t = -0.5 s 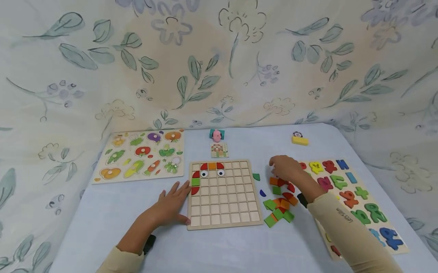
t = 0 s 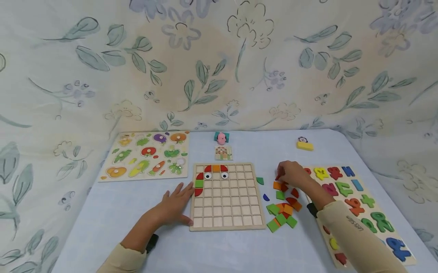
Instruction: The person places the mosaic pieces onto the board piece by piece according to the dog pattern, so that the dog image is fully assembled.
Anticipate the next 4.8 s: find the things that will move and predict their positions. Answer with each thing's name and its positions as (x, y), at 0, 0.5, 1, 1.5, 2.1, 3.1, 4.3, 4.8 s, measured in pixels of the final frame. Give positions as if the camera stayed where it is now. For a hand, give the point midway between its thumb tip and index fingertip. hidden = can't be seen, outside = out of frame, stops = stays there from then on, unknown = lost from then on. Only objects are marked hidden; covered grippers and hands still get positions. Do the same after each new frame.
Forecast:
red quarter-circle tile: hidden hidden hidden hidden (283, 173) (225, 183) stops
red quarter-circle tile: hidden hidden hidden hidden (285, 188) (285, 188) (281, 179) (227, 192)
right hand: (279, 178) (224, 174) (216, 176) (270, 173) (282, 177) (224, 182) (277, 184) (228, 193)

